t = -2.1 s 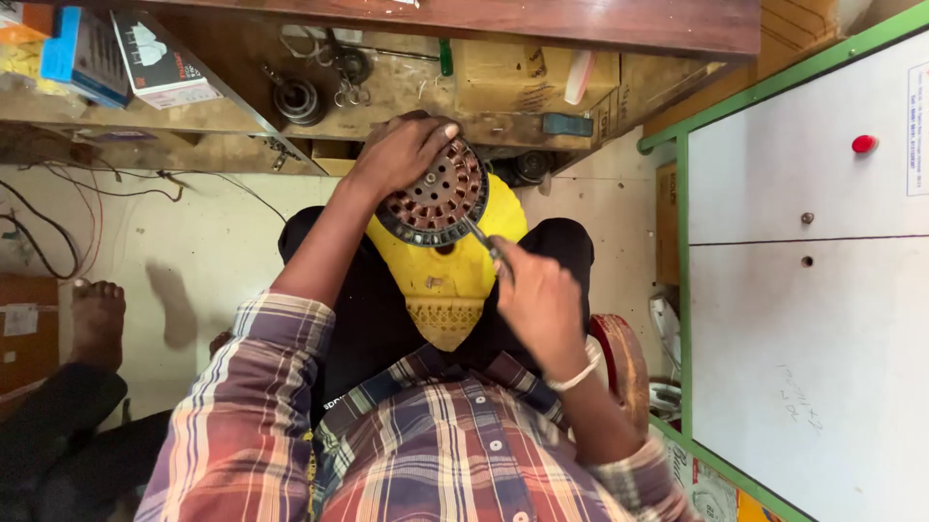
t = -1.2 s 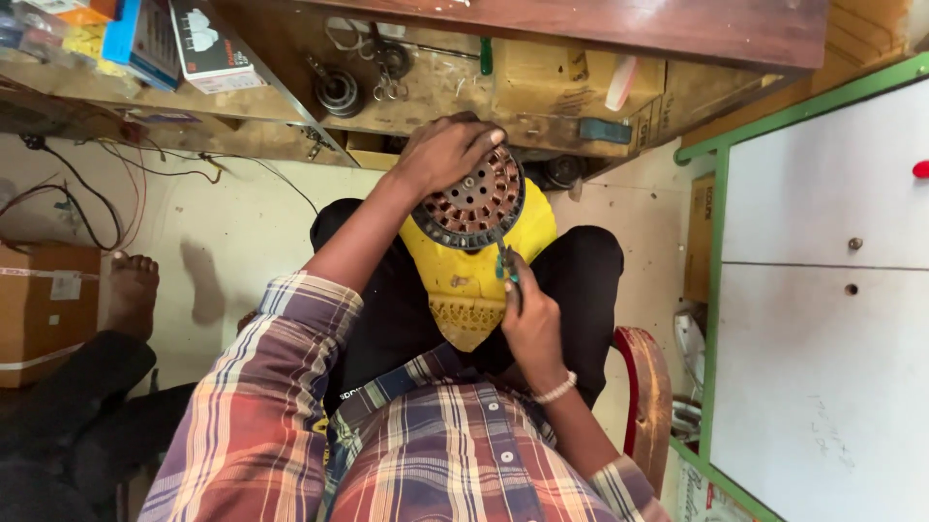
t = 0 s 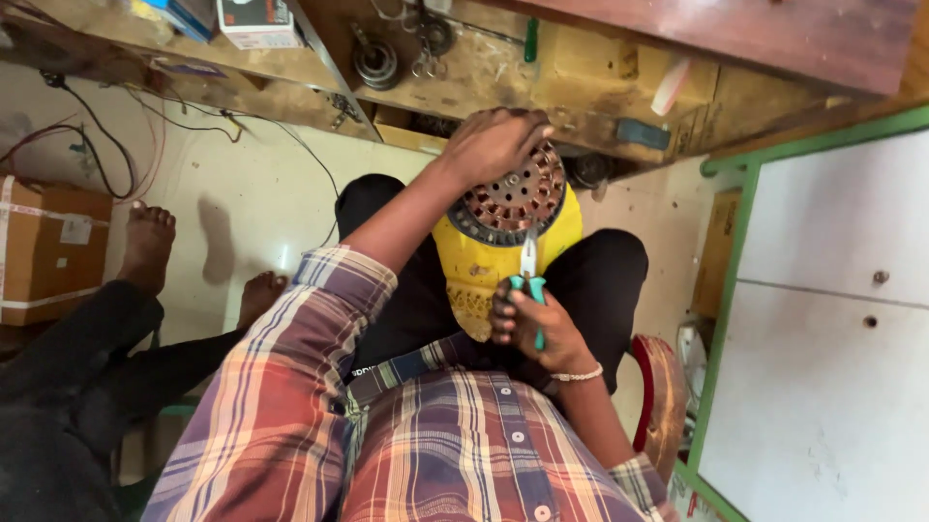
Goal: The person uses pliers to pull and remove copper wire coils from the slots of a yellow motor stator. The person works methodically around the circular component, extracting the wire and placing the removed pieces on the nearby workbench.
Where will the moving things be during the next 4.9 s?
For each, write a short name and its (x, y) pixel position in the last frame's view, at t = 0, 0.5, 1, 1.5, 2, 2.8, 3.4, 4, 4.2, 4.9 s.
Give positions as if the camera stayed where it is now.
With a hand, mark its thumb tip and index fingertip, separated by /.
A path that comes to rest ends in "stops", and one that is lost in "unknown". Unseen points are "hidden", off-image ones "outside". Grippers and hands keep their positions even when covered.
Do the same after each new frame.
teal-handled long-nose pliers: (528, 276) (522, 259) (530, 263) (513, 256) (519, 255) (520, 255) (523, 260) (730, 53) outside (584, 267)
left hand: (546, 131)/(540, 127) (539, 124)/(534, 124) (548, 126)/(541, 126) (544, 123)/(535, 123) (542, 118)/(536, 114) (546, 121)/(539, 118) (551, 121)/(543, 118) (544, 125)/(540, 118) (543, 121)/(540, 114) (553, 155)/(555, 135)
right hand: (513, 296)/(504, 298) (511, 271)/(511, 257) (534, 265)/(511, 279) (499, 263)/(514, 254) (520, 255)/(493, 271) (498, 268)/(491, 262) (505, 273)/(503, 286) (697, 65)/(713, 80) outside (601, 275)/(591, 251)

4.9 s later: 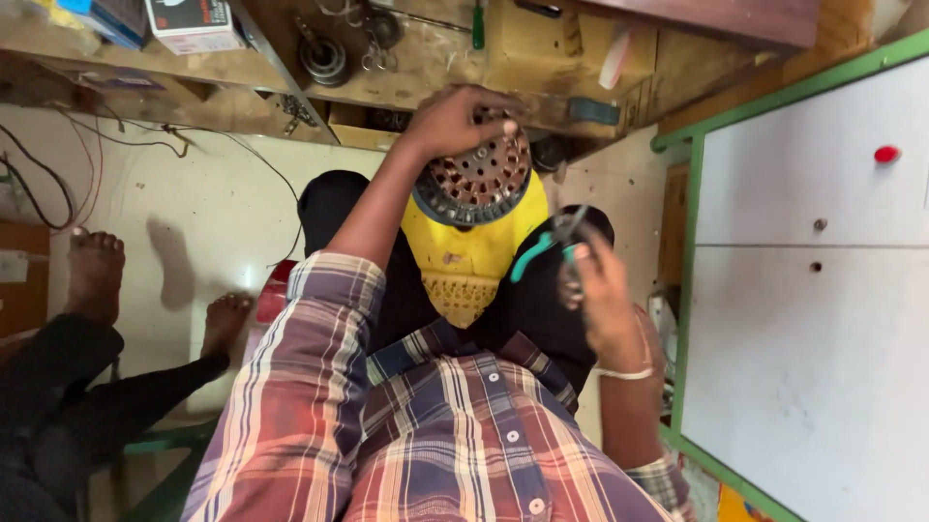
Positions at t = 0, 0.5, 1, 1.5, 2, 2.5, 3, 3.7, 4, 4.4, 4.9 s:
round motor stator with copper coils: (472, 168) (480, 161) (480, 162) (479, 165) (481, 163) (481, 164) (482, 166) (484, 169) stops
teal-handled long-nose pliers: (559, 238) (518, 247) (524, 242) (507, 241) (515, 229) (515, 240) (509, 243) (499, 256) (501, 235) (511, 244) (473, 280)
right hand: (576, 243)/(564, 221) (515, 257)/(526, 230) (519, 254)/(528, 224) (507, 260)/(519, 230) (519, 255)/(525, 226) (514, 260)/(519, 231) (493, 250)/(518, 223) (483, 274)/(478, 273) (495, 246)/(500, 232) (515, 246)/(497, 260) (489, 288)/(468, 258)

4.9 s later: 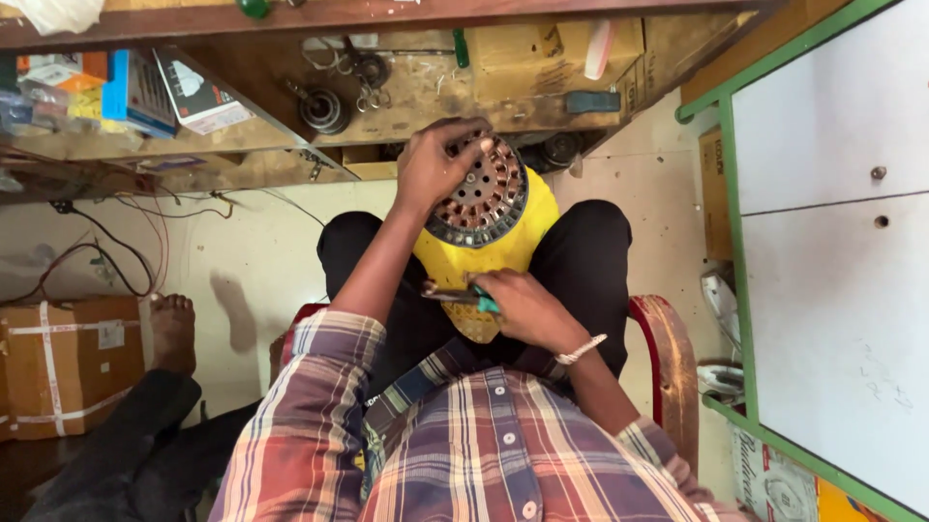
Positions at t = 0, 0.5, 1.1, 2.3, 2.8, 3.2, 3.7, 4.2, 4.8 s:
teal-handled long-nose pliers: (476, 299) (598, 51) (573, 173) (600, 214) (595, 219) (597, 215) (596, 215) (564, 232) (545, 245)
small white insulation scrap: (430, 287) outside outside outside hidden hidden hidden hidden hidden
left hand: (490, 143)/(482, 124) (482, 143)/(472, 126) (466, 132)/(453, 119) outside outside outside (433, 99)/(435, 87) (445, 144)/(438, 127) (449, 139)/(454, 130)
right hand: (494, 304)/(468, 278) (575, 80)/(604, 86) (586, 177)/(587, 169) (601, 221)/(608, 200) (592, 221)/(597, 199) (594, 218)/(596, 198) (598, 214)/(600, 199) (570, 242)/(571, 222) (551, 261)/(553, 234)

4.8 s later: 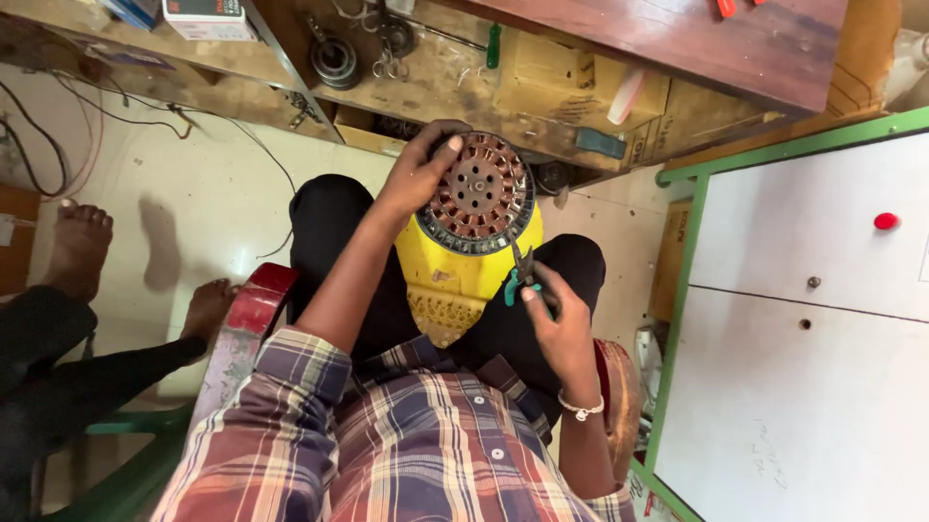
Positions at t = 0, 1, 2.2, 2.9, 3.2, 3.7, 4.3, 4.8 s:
teal-handled long-nose pliers: (523, 274) (527, 284) (513, 281) (500, 273) (510, 275) (504, 275) (490, 274) (502, 277)
left hand: (459, 142)/(464, 135) (504, 138)/(500, 141) (513, 186)/(517, 155) (521, 192)/(522, 152) (532, 163)/(523, 132) (523, 133)/(475, 144) (514, 139)/(468, 150) (515, 134)/(477, 155)
right hand: (525, 291)/(533, 265) (523, 294)/(533, 268) (514, 292)/(521, 268) (494, 276)/(512, 257) (495, 287)/(511, 265) (499, 281)/(477, 299) (476, 276)/(484, 276) (508, 281)/(487, 297)

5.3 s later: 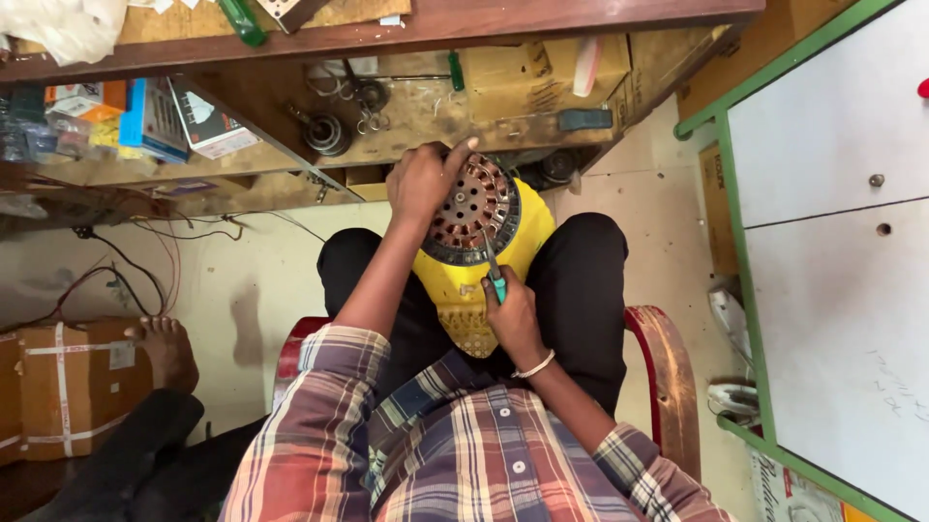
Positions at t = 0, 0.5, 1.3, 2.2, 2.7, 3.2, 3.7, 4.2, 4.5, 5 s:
teal-handled long-nose pliers: (493, 273) (497, 279) (583, 3) (496, 293) (501, 287) (491, 286) (496, 286) (495, 286) (492, 294) (494, 301)
left hand: (471, 143)/(445, 164) (475, 143)/(449, 175) (477, 161)/(466, 152) (455, 162)/(453, 153) (449, 161)/(446, 152) (447, 167)/(444, 160) (448, 167)/(446, 159) (451, 168)/(445, 159) stops
right hand: (483, 284)/(491, 280) (490, 293)/(476, 311) (562, 5)/outside (501, 303)/(506, 280) (499, 299)/(504, 270) (490, 303)/(494, 272) (493, 301)/(497, 270) (492, 295)/(497, 268) (485, 298)/(509, 267) (477, 312)/(480, 317)

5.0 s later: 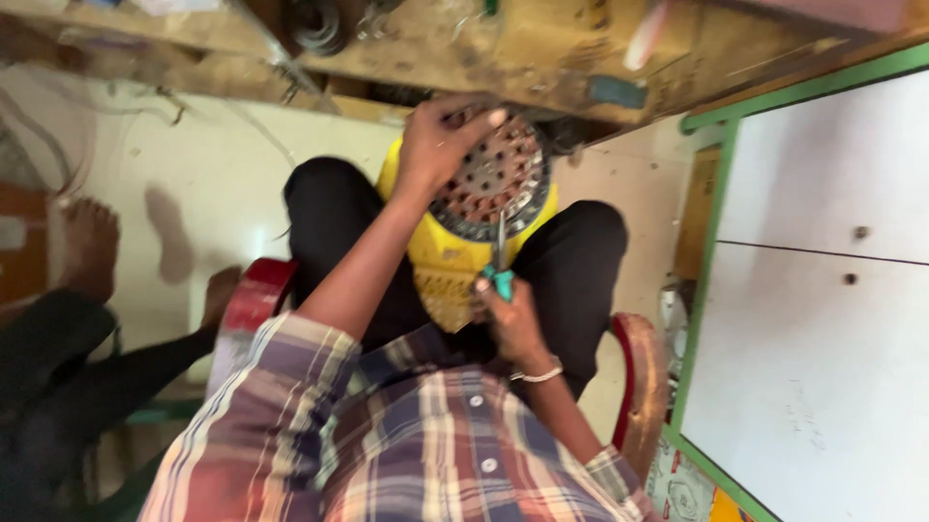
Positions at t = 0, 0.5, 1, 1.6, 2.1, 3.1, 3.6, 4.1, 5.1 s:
teal-handled long-nose pliers: (499, 271) (493, 263) (494, 262) (494, 255) outside (524, 272) (522, 257) (531, 273) (516, 278)
left hand: (500, 116)/(489, 99) (495, 113)/(487, 99) (495, 112)/(487, 98) (490, 115)/(476, 100) (500, 102)/(491, 91) (470, 135)/(453, 113) (485, 93)/(491, 67) (516, 164)/(513, 111) (520, 179)/(525, 98)
right hand: (479, 280)/(479, 285) (477, 268)/(479, 273) (495, 273)/(463, 272) (482, 253)/(492, 255) outside (525, 288)/(538, 261) (528, 281)/(533, 255) (530, 287)/(535, 259) (510, 279)/(529, 261)

